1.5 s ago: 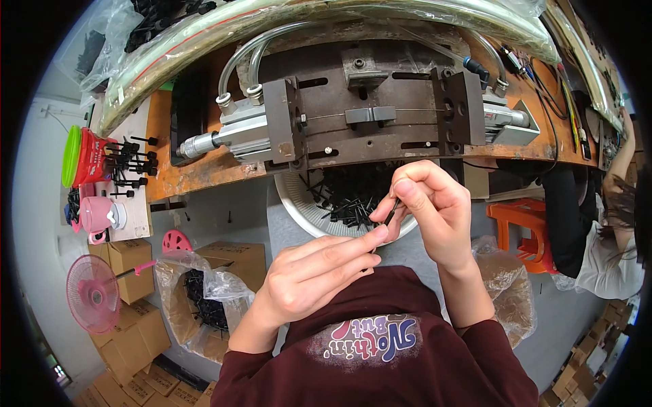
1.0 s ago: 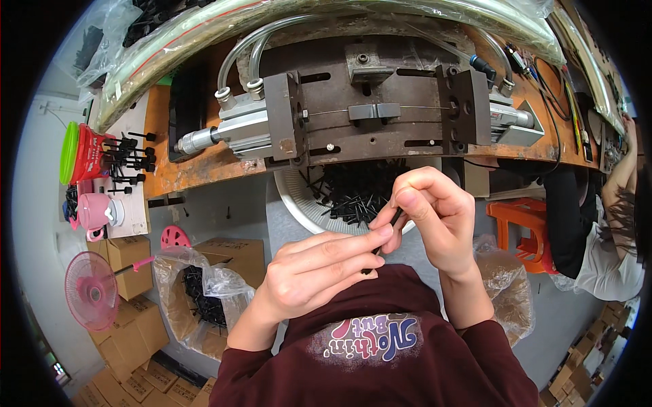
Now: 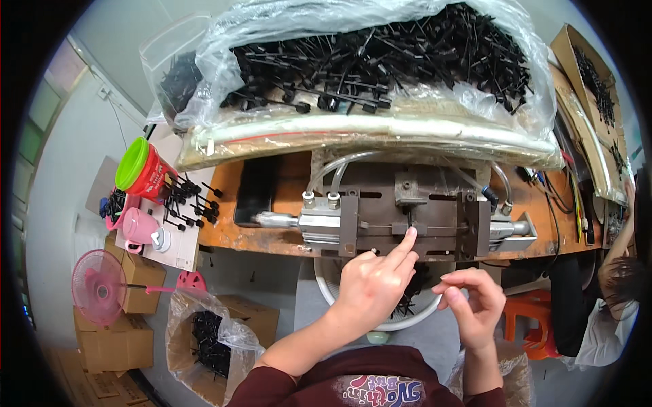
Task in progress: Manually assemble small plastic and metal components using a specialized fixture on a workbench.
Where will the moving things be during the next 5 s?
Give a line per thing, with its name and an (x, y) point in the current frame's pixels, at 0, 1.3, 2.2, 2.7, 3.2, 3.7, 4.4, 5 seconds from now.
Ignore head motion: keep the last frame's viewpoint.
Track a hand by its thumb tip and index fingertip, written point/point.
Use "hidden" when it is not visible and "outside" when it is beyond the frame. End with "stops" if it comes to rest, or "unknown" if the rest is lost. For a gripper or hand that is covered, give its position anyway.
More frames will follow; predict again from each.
bunch of black plastic wands: hidden hidden hidden hidden hidden (452, 17) (412, 283) (369, 276)
left hand: (407, 274)/(411, 259) (408, 354)/(421, 309) (402, 349)/(420, 313) (399, 344)/(415, 307) (390, 326)/(403, 295) (367, 298)/(367, 260) (401, 303)/(414, 290) (365, 284)/(378, 293)
right hand: (444, 288)/(443, 275) (407, 79)/(384, 37) (414, 68)/(430, 63) (423, 50)/(433, 44) (425, 45)/(431, 44) (446, 7)/(442, 10) (444, 275)/(453, 238) (421, 265)/(426, 258)

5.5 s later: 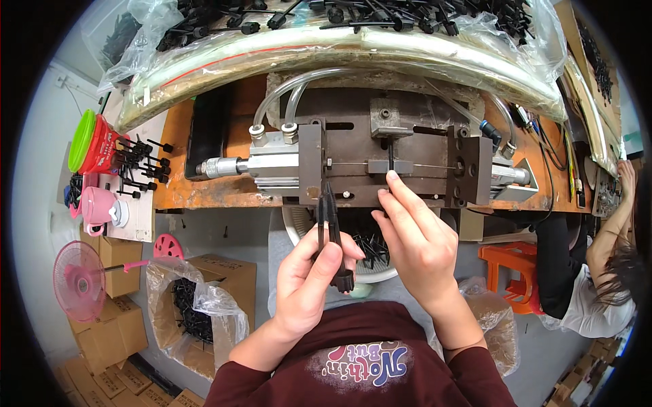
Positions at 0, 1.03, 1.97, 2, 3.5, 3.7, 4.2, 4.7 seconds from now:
bunch of black plastic wands: (332, 242) (318, 226) (319, 233) (323, 236) hidden hidden hidden hidden
black plastic wand: (391, 163) (398, 179) hidden hidden hidden hidden hidden hidden
left hand: (325, 247)/(355, 251) (328, 239)/(356, 222) (323, 236)/(352, 215) (327, 237)/(356, 217) (393, 233)/(393, 213) (382, 224)/(382, 205) (381, 220)/(380, 203) (388, 241)/(384, 226)
right hand: (382, 214)/(386, 195) (392, 235)/(401, 216) (374, 264)/(376, 242) (368, 281)/(369, 260) (431, 25)/outside (419, 29)/outside (402, 10)/outside outside

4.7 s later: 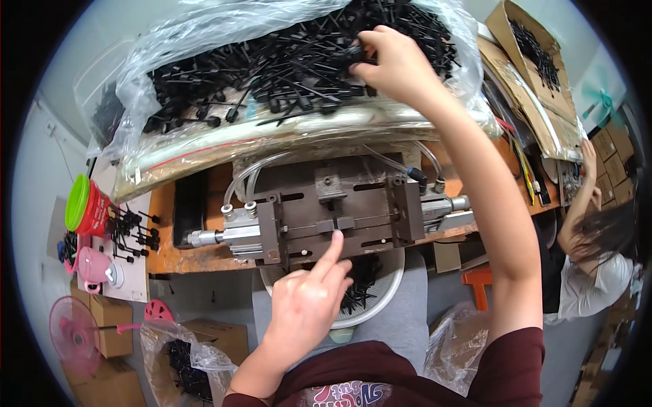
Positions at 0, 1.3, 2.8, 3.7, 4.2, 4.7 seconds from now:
bunch of black plastic wands: hidden hidden hidden (382, 179) (407, 253) (412, 270)
black plastic wand: hidden hidden hidden hidden (318, 272) (337, 221)
left hand: (347, 285)/(341, 273) (352, 312)/(338, 286) (337, 267)/(335, 254) (356, 307)/(338, 262) (313, 290)/(310, 258) (342, 274)/(340, 258)
right hand: (351, 67)/(358, 48) (372, 212)/(365, 184) (381, 90)/(381, 77) (361, 201)/(379, 228) (380, 273)/(380, 279) (418, 254)/(388, 280)

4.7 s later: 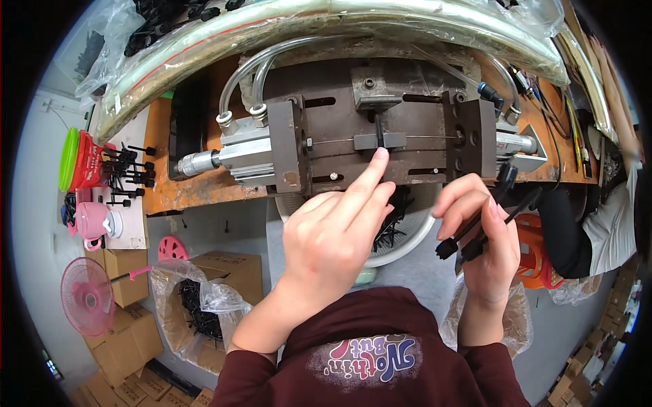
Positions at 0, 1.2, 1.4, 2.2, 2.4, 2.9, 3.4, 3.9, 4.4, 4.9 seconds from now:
bunch of black plastic wands: (479, 219) (492, 208) (487, 217) (446, 257) hidden hidden hidden hidden hidden hidden
black plastic wand: hidden hidden hidden (420, 279) (382, 167) (381, 132) (376, 173) hidden hidden hidden
black plastic wand: hidden hidden hidden hidden (507, 269) (484, 240) (418, 171) (381, 133) (381, 130) (386, 159)
left hand: (382, 210)/(381, 188) (383, 212)/(386, 190) (382, 206)/(381, 186) (414, 303)/(421, 257) (398, 233)/(390, 195) (390, 203)/(384, 183) (397, 252)/(406, 220) (389, 205)/(383, 186) (388, 203)/(384, 186) (405, 238)/(397, 214)
right hand: (492, 199)/(444, 226) (477, 196)/(447, 211) (486, 206)/(448, 222) (438, 218)/(434, 173) (479, 225)/(463, 181) (519, 227)/(453, 230) (428, 169)/(438, 115) outside outside outside

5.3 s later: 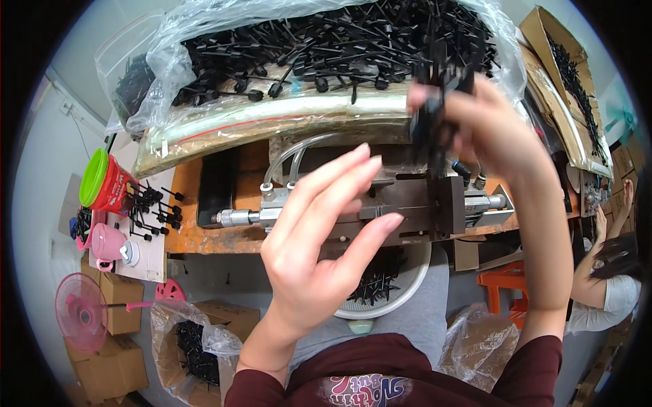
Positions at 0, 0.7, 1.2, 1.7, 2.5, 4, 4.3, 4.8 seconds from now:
bunch of black plastic wands: (436, 102) (455, 222) (480, 245) (434, 270) (461, 260) (461, 262) (462, 253) (473, 237)
black plastic wand: hidden (379, 224) (378, 204) (379, 227) hidden hidden hidden hidden
black plastic wand: hidden hidden hidden hidden hidden (378, 205) (379, 225) hidden
left hand: (385, 220)/(376, 166) (376, 279)/(381, 259) (378, 260)/(380, 245) (407, 303)/(415, 278) (374, 267)/(384, 247) (381, 261)/(380, 244) (400, 309)/(420, 285) (388, 302)/(387, 283)
right hand: (425, 101)/(415, 102) (437, 212)/(429, 212) (459, 240)/(463, 224) (423, 265)/(419, 253) (437, 257)/(441, 241) (461, 238)/(452, 248) (456, 234)/(445, 245) (480, 218)/(465, 227)

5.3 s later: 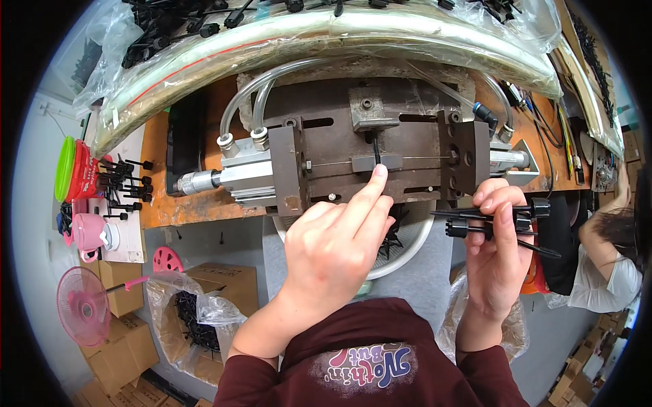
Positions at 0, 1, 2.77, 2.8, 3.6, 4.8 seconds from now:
bunch of black plastic wands: (497, 222) (470, 228) (482, 267) (481, 267) (493, 264) hidden
black plastic wand: hidden (375, 353) (406, 245) (405, 245) (394, 266) (407, 244)
black plastic wand: hidden hidden (377, 153) (377, 154) (379, 169) hidden
left hand: (383, 223)/(382, 205) (414, 294)/(432, 273) (378, 224)/(377, 204) (378, 223)/(376, 203) (380, 235)/(388, 212) (384, 228)/(382, 208)
right hand: (503, 205)/(487, 208) (453, 213)/(440, 226) (462, 221)/(469, 187) (463, 222)/(470, 188) (505, 269)/(472, 208) (445, 244)/(446, 213)

